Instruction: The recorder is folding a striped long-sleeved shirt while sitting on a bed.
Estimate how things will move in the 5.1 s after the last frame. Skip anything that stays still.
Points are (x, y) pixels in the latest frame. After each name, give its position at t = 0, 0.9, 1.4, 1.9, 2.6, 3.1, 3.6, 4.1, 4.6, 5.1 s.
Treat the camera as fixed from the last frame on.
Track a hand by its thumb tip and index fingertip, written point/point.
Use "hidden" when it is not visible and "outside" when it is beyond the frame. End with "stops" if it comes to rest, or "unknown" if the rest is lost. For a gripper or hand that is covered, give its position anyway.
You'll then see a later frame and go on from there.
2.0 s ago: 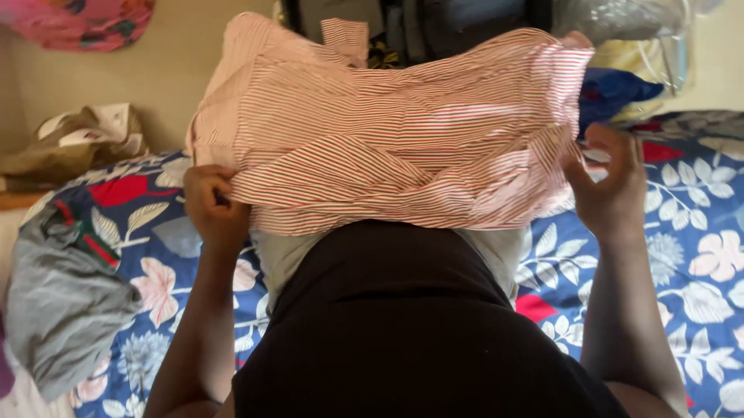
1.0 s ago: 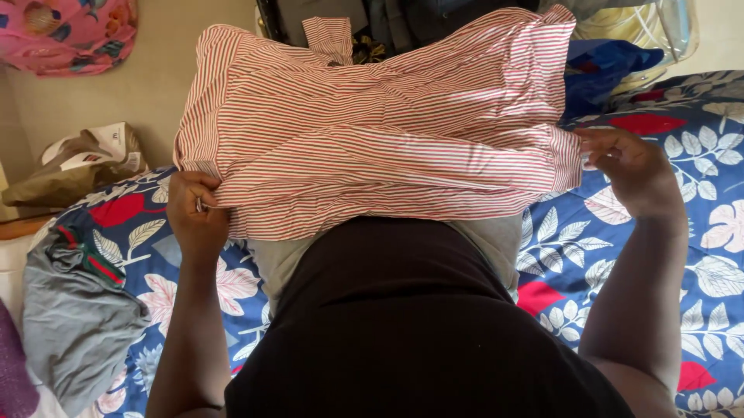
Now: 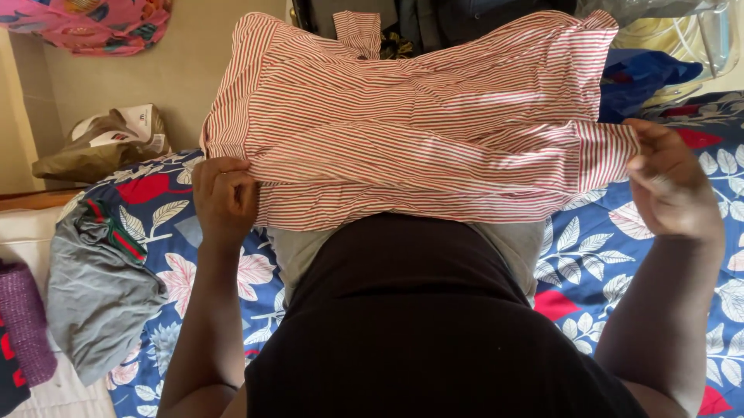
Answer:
red and white striped shirt: (409, 134) (406, 129) (401, 135) (410, 134) (414, 138) (416, 140) (423, 132) (440, 135) (434, 130) (418, 138)
left hand: (248, 175)/(244, 178) (246, 182)/(237, 178) (255, 187)/(242, 187) (271, 215)/(271, 185) (414, 141)/(396, 142) (396, 118)/(392, 126) (399, 111)/(394, 120) (390, 103)/(382, 114) (397, 119)/(391, 122) (395, 143)/(395, 120)
right hand: (629, 157)/(633, 129) (577, 171)/(595, 140) (582, 164)/(590, 149) (619, 157)/(614, 144) (648, 178)/(636, 171) (630, 168)/(639, 149) (594, 194)/(613, 183) (661, 185)/(662, 182) (657, 191)/(654, 181) (666, 192)/(656, 189)

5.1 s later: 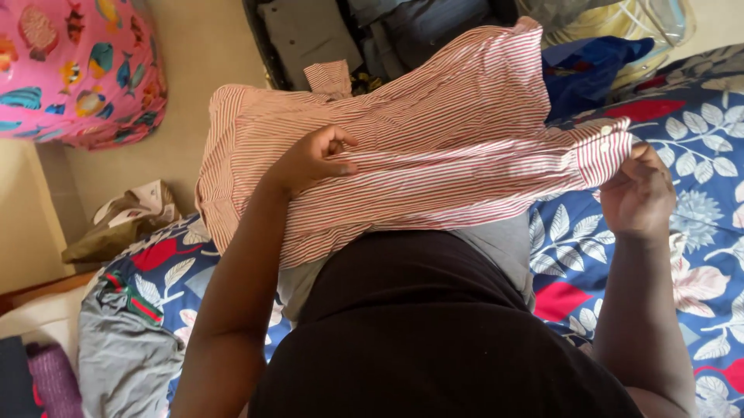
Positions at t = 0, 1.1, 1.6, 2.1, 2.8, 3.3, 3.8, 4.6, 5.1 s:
red and white striped shirt: (378, 157) (352, 152) (350, 146) (354, 144) (359, 149) (370, 155) (374, 132) (362, 127) (350, 142)
left hand: (354, 166)/(354, 144) (281, 234)/(278, 234) (244, 232)/(195, 215) (193, 225)/(188, 215) (231, 249)/(228, 237) (207, 90)/(189, 89) (216, 66)/(203, 65) (174, 62)/(164, 59) (157, 103)/(144, 100)
right hand: (633, 165)/(623, 164) (386, 206)/(361, 176) (474, 155)/(490, 107) (447, 170)/(449, 136) (456, 174)/(460, 130) (478, 29)/outside (523, 3)/outside unknown

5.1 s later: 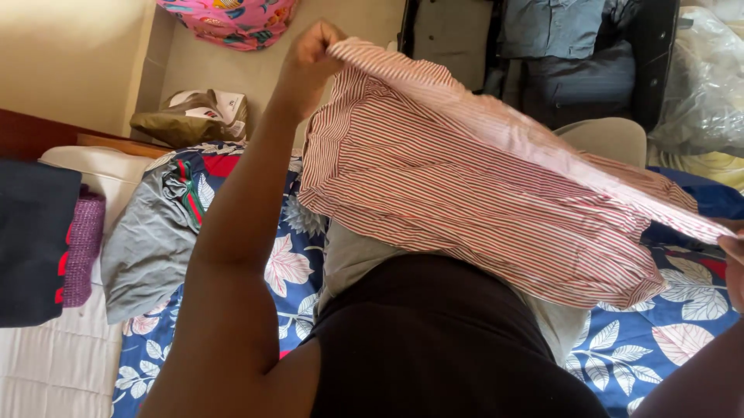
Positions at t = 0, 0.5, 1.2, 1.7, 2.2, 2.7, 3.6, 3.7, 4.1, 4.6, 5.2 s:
red and white striped shirt: (482, 180) (481, 204) (474, 201) (467, 194) (466, 198) (485, 204) (480, 198) (477, 196) (482, 196) (476, 200) (459, 188)
left hand: (342, 57)/(334, 49) (305, 124)/(308, 129) (334, 119)/(339, 97) (316, 104)/(309, 94) (307, 95)/(320, 94) (395, 57)/(379, 50) (358, 142)/(334, 136) (356, 133)/(338, 129) (316, 94)/(323, 73) (372, 199)/(398, 183) (371, 193)/(349, 197)

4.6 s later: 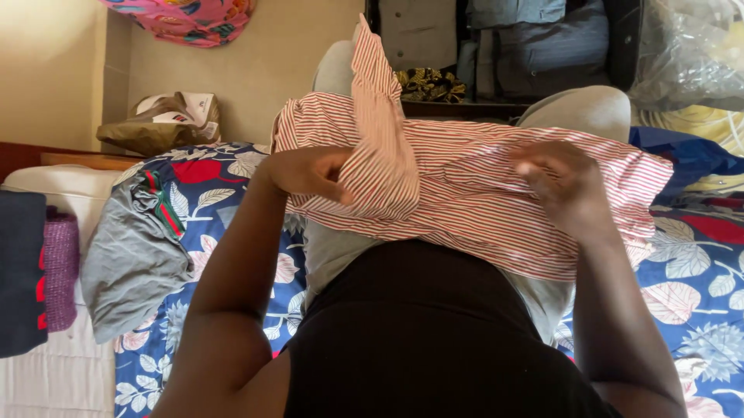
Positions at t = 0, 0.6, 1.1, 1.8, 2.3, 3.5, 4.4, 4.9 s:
red and white striped shirt: (453, 188) (438, 177) (448, 174) (456, 181) stops
left hand: (349, 200)/(375, 180) (349, 192)/(328, 200) (410, 38)/(420, 30) (398, 56)/(423, 49) (414, 63)/(435, 65) (434, 85)/(417, 65) (426, 60)/(409, 74) (433, 66)/(432, 78)
right hand: (511, 173)/(513, 167) (403, 76)/(409, 68) (439, 100)/(442, 62) (463, 69)/(482, 29) (486, 68)/(484, 38) (458, 89)/(476, 84) (452, 106)/(454, 96) (462, 77)/(462, 70)

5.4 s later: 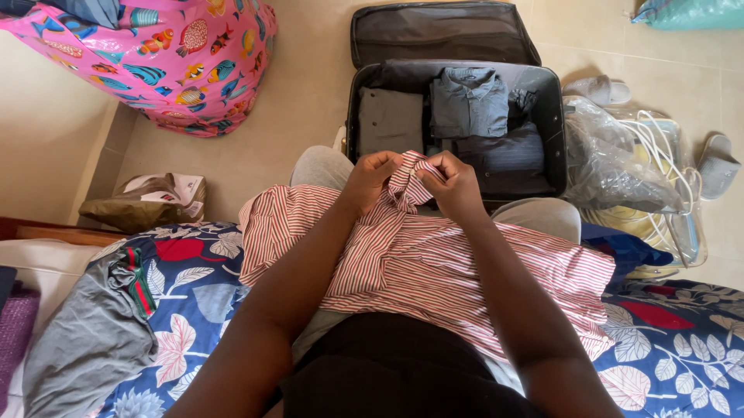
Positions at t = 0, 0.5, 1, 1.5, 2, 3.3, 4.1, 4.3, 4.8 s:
left hand: (397, 157)/(405, 166) (401, 162)/(405, 165) (410, 175)/(406, 173) (408, 176)/(405, 175) (409, 176)/(407, 176) (403, 169)/(409, 169) (405, 173)/(407, 170) (406, 172)/(407, 170) (409, 178)/(408, 174)

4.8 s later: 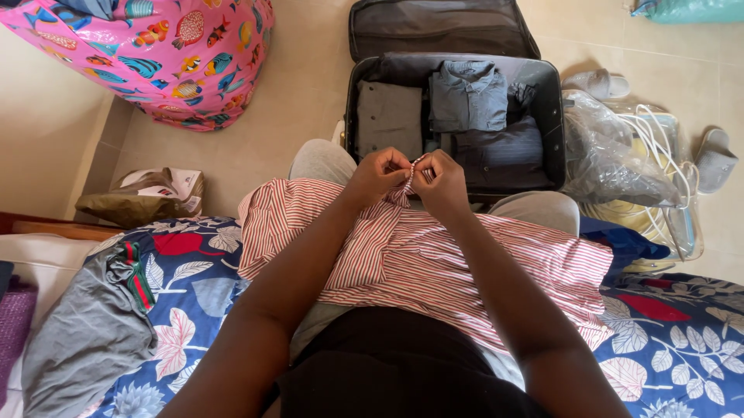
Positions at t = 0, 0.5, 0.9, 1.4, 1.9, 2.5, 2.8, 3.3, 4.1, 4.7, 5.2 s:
right hand: (412, 170)/(420, 172) (413, 169)/(420, 167) (414, 170)/(419, 165) (414, 170)/(419, 167) (413, 172)/(419, 168) (416, 173)/(420, 170) (413, 176)/(420, 173) (415, 181)/(416, 168) (418, 174)/(417, 165) (414, 169)/(422, 165) (421, 164)/(430, 156)

